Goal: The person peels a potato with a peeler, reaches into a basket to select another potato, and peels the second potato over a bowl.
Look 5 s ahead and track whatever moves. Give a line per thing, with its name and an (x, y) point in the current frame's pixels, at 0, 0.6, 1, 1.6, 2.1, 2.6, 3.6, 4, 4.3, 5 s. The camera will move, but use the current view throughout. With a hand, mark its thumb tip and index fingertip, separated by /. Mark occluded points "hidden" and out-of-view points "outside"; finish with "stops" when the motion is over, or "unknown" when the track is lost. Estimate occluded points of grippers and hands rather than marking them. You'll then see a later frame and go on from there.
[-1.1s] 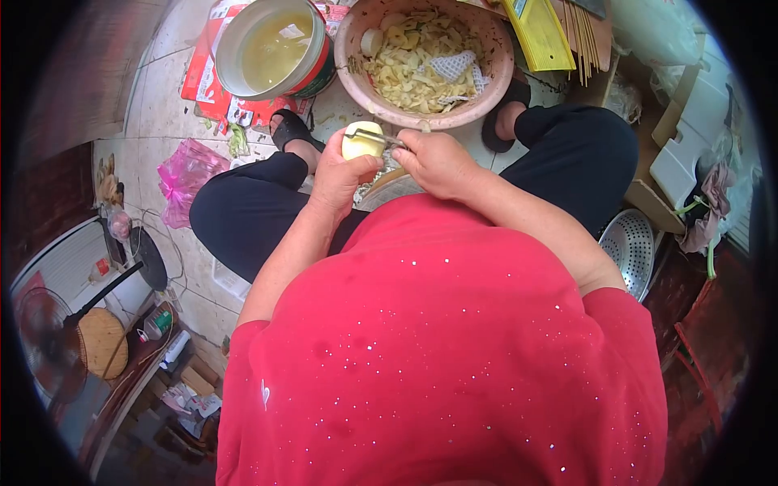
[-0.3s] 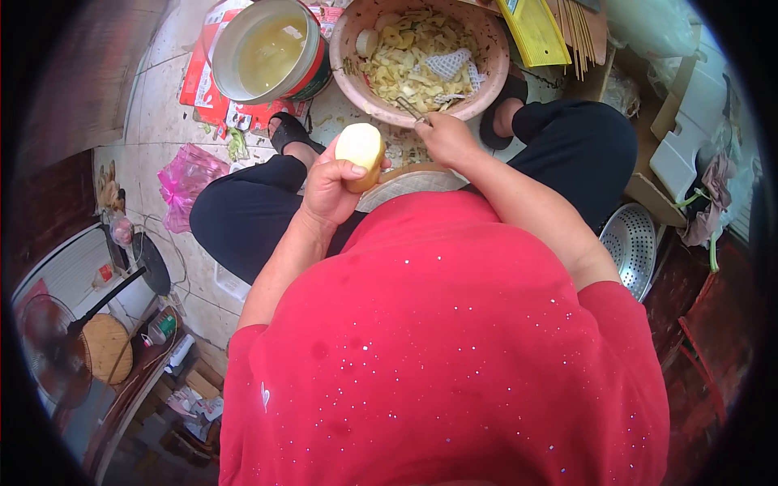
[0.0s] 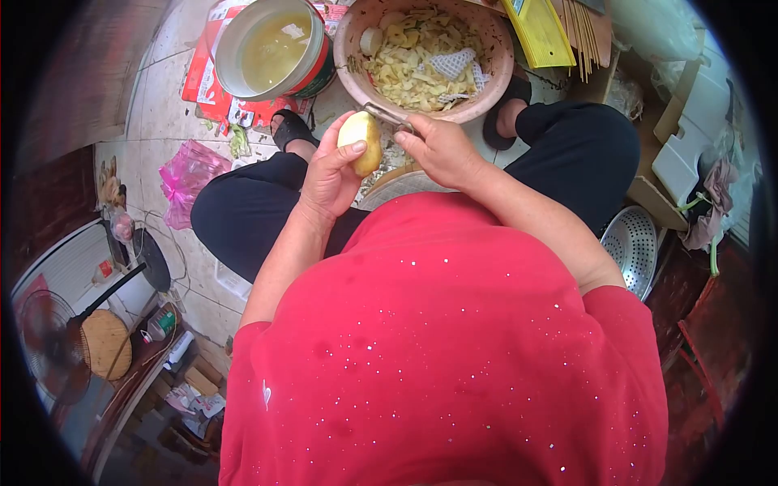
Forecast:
partly peeled potato: (360, 142) (358, 145) (357, 148) (364, 135) (387, 147) (368, 146) (373, 154) (370, 150) (369, 145) (371, 155)
metal vegetable peeler: (389, 117) (378, 132) (388, 113) (396, 113) (399, 104) (378, 152) (386, 140) (400, 115) (381, 151) (379, 145)
left hand: (360, 145)/(361, 114) (367, 155)/(364, 123) (356, 154)/(372, 130) (351, 133)/(351, 113) (395, 168)/(389, 131) (389, 166)/(374, 132) (388, 177)/(367, 143) (392, 171)/(374, 138) (387, 165)/(377, 141) (378, 160)/(375, 138)
right hand: (401, 136)/(410, 137) (396, 145)/(407, 143) (407, 131)/(417, 130) (396, 134)/(398, 141) (407, 139)/(396, 126) (398, 161)/(403, 152) (405, 150)/(414, 149) (416, 131)/(422, 130) (396, 162)/(405, 160) (398, 156)/(409, 156)

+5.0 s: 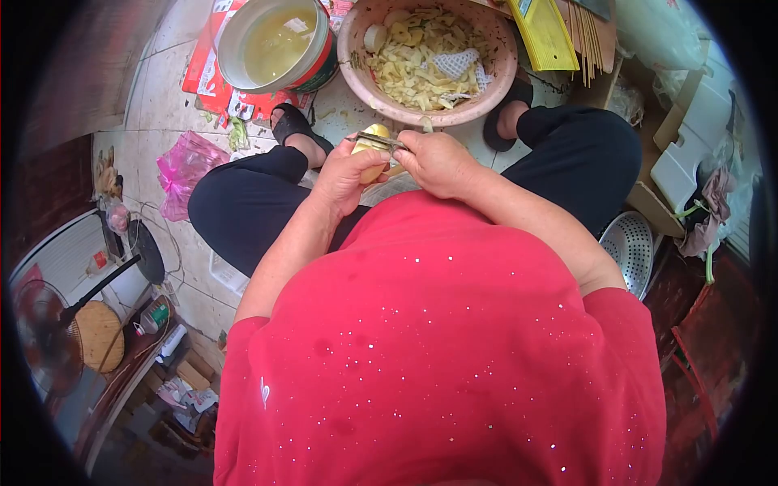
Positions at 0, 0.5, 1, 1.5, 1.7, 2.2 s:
metal vegetable peeler: (381, 141) (385, 136) (404, 127) (417, 95) (417, 113) (418, 113)
left hand: (380, 156)/(377, 134) (386, 166)/(368, 131) (377, 166)/(361, 131) (380, 161)/(362, 126) (382, 151)/(371, 125) (383, 167)/(380, 130)
right hand: (399, 152)/(411, 153) (400, 150)/(411, 151) (412, 139)/(423, 141) (420, 114)/(427, 118) (417, 121)/(428, 123) (420, 126)/(429, 129)

